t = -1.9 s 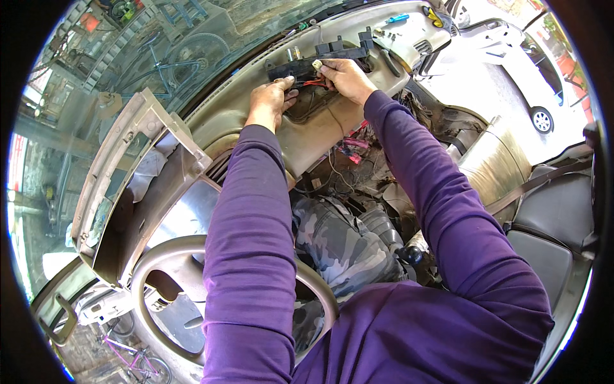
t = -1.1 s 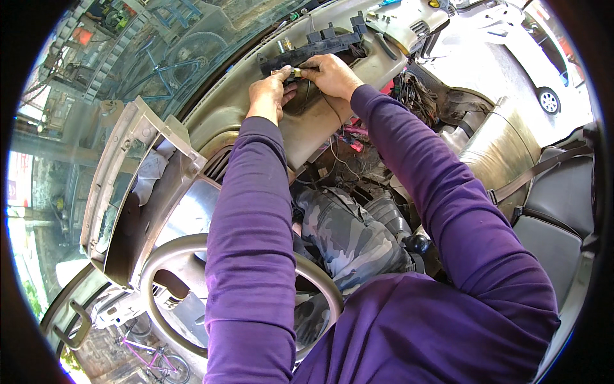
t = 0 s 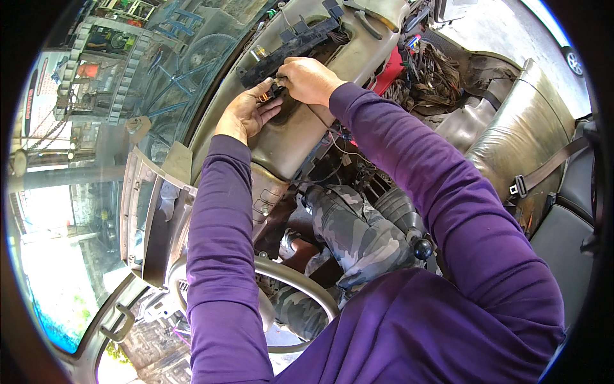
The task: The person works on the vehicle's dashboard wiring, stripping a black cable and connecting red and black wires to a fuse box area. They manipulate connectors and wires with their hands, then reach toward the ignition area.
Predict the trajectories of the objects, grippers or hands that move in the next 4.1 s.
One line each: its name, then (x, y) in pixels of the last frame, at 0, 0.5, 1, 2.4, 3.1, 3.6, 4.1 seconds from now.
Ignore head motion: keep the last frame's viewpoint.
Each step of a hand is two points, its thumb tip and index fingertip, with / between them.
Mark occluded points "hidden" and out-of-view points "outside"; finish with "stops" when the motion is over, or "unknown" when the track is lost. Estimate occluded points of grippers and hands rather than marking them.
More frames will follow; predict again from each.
left hand: (270, 79)/(272, 86) (271, 82)/(276, 86) (270, 82)/(276, 88) (277, 80)/(284, 85) (250, 70)/(280, 79) (310, 57)/(302, 65) (307, 56)/(307, 65)
right hand: (286, 83)/(282, 78) (286, 85)/(282, 81) (287, 85)/(291, 79) (293, 87)/(297, 83) (302, 71)/(294, 64) (311, 229)/(304, 221) (296, 233)/(303, 235)

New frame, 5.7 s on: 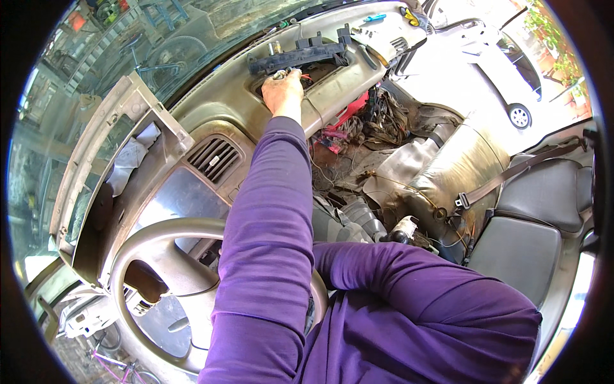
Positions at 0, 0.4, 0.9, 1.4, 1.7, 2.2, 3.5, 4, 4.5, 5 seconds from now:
right hand: (267, 227)/(270, 224) (268, 226)/(270, 222) (269, 227)/(270, 222) (269, 227)/(270, 221) (269, 228)/(269, 221) (270, 231)/(269, 223) (325, 225)/(317, 218) (302, 77)/(300, 61) (301, 70)/(305, 59) (313, 48)/(314, 40)

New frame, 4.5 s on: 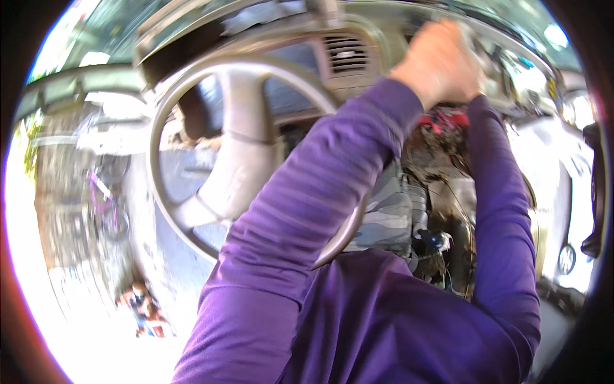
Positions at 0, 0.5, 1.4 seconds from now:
left hand: (470, 63)/(451, 55) (169, 255)/(163, 249) (225, 235)/(223, 232)
right hand: (441, 52)/(448, 47) (460, 45)/(463, 39) (482, 52)/(488, 48)

